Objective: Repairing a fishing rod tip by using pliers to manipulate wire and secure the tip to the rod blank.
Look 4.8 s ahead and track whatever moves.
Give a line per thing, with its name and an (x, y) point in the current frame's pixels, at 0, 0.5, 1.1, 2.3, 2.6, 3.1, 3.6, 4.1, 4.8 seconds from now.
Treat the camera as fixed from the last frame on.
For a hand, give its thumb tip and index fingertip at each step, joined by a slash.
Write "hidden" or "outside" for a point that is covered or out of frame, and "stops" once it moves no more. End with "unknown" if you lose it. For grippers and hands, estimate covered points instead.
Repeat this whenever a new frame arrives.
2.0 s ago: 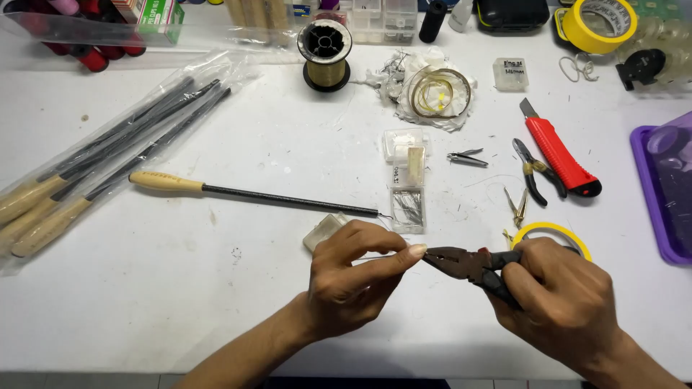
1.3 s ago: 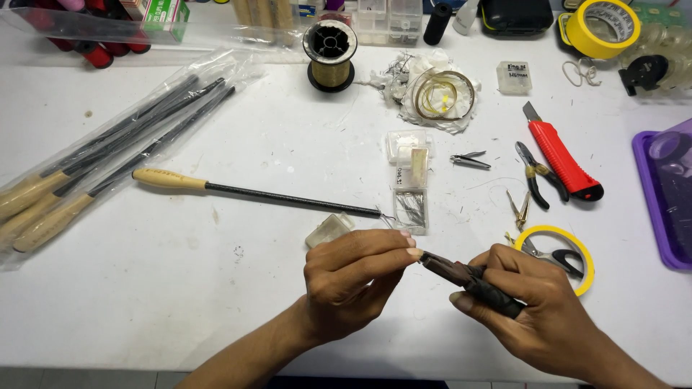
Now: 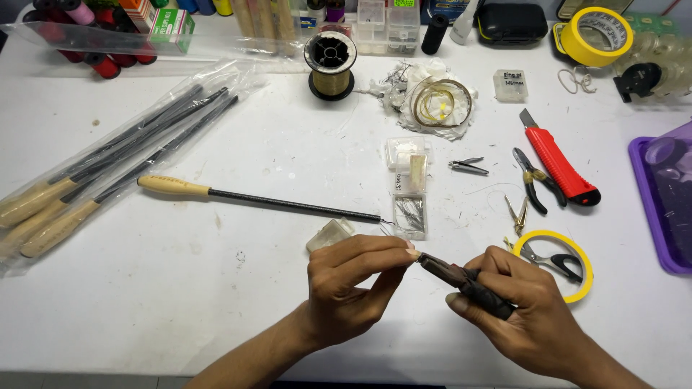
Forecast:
large rusty pliers with black handles: (469, 285) (472, 289) (492, 288) (438, 295) (434, 301) (442, 282) (442, 248) (453, 245) (435, 262)
small translucent plastic box: (329, 238) (329, 238) (329, 238) (354, 267) (364, 289) hidden hidden hidden (316, 265)
left hand: (406, 255)/(413, 256) (409, 258)/(416, 259) (415, 268)/(425, 264) (364, 246)/(391, 226) (376, 265)/(395, 268) (405, 247)/(395, 237) (339, 258)/(333, 238) (413, 225)/(403, 200) (398, 240)/(402, 224)
right hand: (451, 301)/(471, 308) (447, 299)/(466, 297) (499, 292)/(478, 296) (432, 297)/(434, 306) (430, 307)/(430, 311) (417, 279)/(427, 299) (430, 254)/(442, 246) (431, 254)/(478, 272) (417, 277)/(439, 305)

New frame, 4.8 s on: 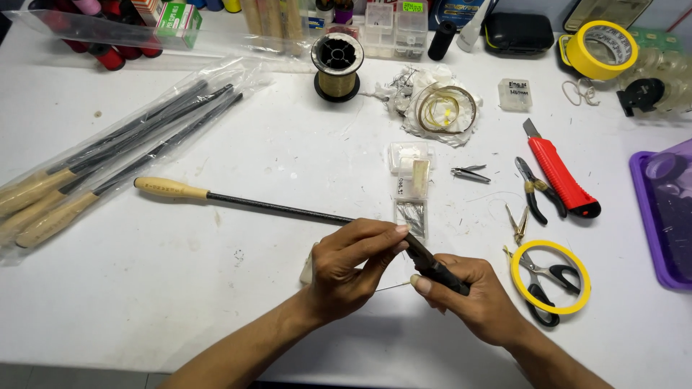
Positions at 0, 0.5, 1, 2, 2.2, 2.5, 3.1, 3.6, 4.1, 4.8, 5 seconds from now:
large rusty pliers with black handles: (435, 268) (443, 260) (448, 254) (444, 267) (444, 267) (443, 267) (462, 248) (464, 249) (446, 250) (424, 257) (423, 256)
thin metal needle with pale tip: (386, 287) (386, 287) (386, 287) (386, 287) (386, 287) (386, 287) (386, 287) (386, 287) (386, 287) (413, 304) (410, 310)
left hand: (400, 245)/(405, 229) (395, 244)/(401, 236) (393, 238)/(398, 233) (393, 254)/(398, 250) (394, 256)/(397, 250) (395, 256)/(397, 248) (351, 181)/(354, 182) (356, 180)/(359, 183) (382, 248)/(368, 245) (405, 313)/(398, 300) (405, 308)/(399, 305)
right hand: (416, 283)/(438, 311) (422, 264)/(456, 282) (439, 245)/(462, 276) (421, 272)/(452, 283) (420, 276)/(451, 285) (421, 276)/(452, 285) (445, 259)/(473, 274) (445, 257)/(473, 271) (436, 271)/(466, 270) (435, 277)/(435, 261) (430, 275)/(435, 262)

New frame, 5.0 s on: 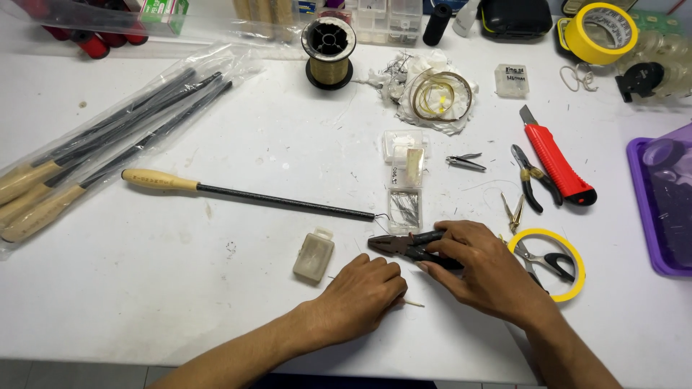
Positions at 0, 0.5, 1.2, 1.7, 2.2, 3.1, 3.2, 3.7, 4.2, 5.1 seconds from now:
thin metal needle with pale tip: (402, 300) (413, 301) (413, 296) (408, 290) (406, 273) (394, 206) (391, 207) (400, 217) (403, 223) (410, 226)
left hand: (400, 298)/(393, 295) (402, 291)/(399, 299) (399, 295)/(397, 296) (404, 293)/(404, 288) (401, 274)/(408, 270) (391, 212)/(395, 217) (389, 213)/(391, 219) (399, 220)/(402, 228) (404, 227)/(411, 216) (407, 238)/(422, 225)
right hand: (424, 265)/(430, 251) (427, 240)/(425, 233) (405, 215)/(415, 214) (408, 209)/(417, 217) (420, 208)/(425, 209) (420, 208)/(414, 198) (420, 209)/(415, 198) (447, 197)/(433, 199) (428, 225)/(426, 211) (425, 235)/(432, 225)

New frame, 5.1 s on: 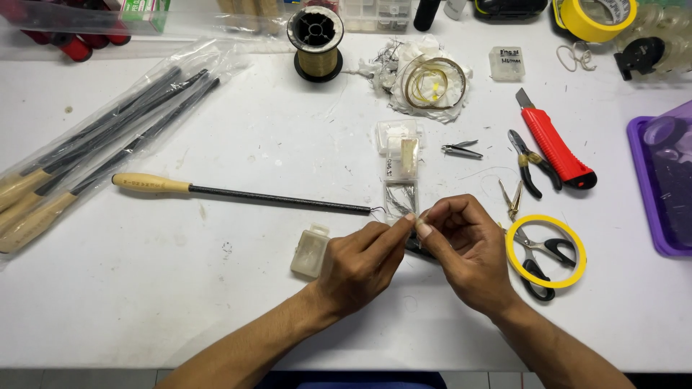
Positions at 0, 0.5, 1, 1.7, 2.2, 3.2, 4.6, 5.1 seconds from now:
left hand: (403, 231)/(417, 217) (401, 230)/(411, 214) (390, 224)/(403, 210) (395, 229)/(404, 213) (404, 251)/(420, 236) (397, 243)/(414, 228) (397, 244)/(407, 232) (388, 238)/(399, 223)
right hand: (421, 227)/(428, 217) (431, 223)/(431, 212) (434, 219)/(431, 212) (437, 224)/(428, 208) (428, 244)/(420, 227) (427, 239)/(418, 235) (431, 240)/(420, 253) (417, 262)/(418, 226)

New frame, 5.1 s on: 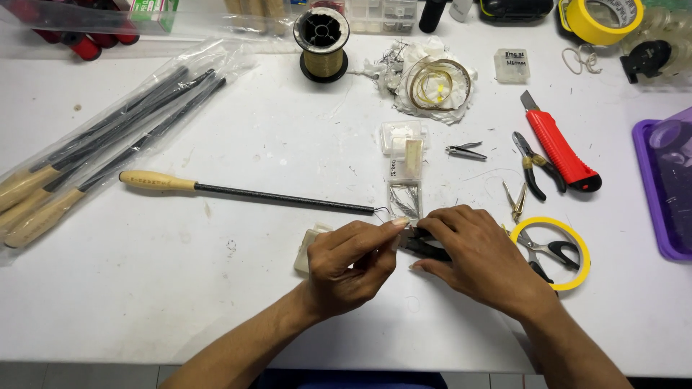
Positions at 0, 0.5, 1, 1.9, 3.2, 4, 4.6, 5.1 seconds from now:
large rusty pliers with black handles: (419, 242) (415, 248) (470, 280) (457, 286) (465, 285) (476, 285) (465, 302) (467, 300)
thin metal needle with pale tip: hidden hidden (399, 255) hidden hidden (407, 269) hidden hidden
left hand: (393, 238)/(405, 223) (380, 247)/(391, 236) (388, 263)/(391, 253) (384, 271)/(396, 265) (393, 262)/(403, 268) (401, 267)/(403, 264) (399, 265)/(410, 268) (404, 266)/(413, 268)
right hand: (421, 263)/(422, 227) (418, 262)/(422, 236) (452, 284)/(497, 287) (467, 269)/(501, 294) (477, 264)/(509, 298) (484, 264)/(506, 287) (446, 310)/(457, 306) (463, 308)/(467, 271)

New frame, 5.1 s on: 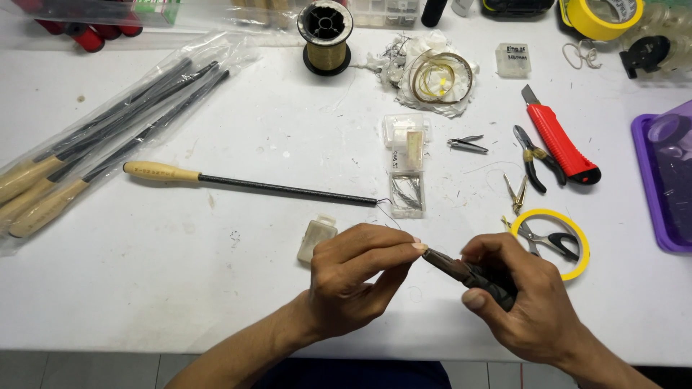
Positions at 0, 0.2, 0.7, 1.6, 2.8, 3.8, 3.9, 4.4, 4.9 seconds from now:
large rusty pliers with black handles: (474, 279) (478, 277) (466, 275) (439, 283) (450, 217) (436, 241) (438, 241) (448, 231) (450, 230)
small translucent plastic box: (316, 238) (316, 238) (331, 248) (367, 272) hidden hidden hidden hidden hidden
left hand: (410, 249)/(420, 250) (416, 244)/(424, 245) (378, 222)/(355, 213) (390, 244)/(419, 250) (362, 232)/(342, 212) (394, 209)/(401, 201) (396, 207)/(399, 202) (397, 218)/(400, 211) (395, 215)/(398, 208)
right hand: (466, 293)/(470, 258) (480, 280)/(463, 279) (464, 273)/(453, 280) (434, 288)/(431, 290) (442, 221)/(453, 200) (421, 252)/(450, 272) (420, 254)/(453, 271) (424, 233)/(461, 249) (437, 218)/(469, 250)

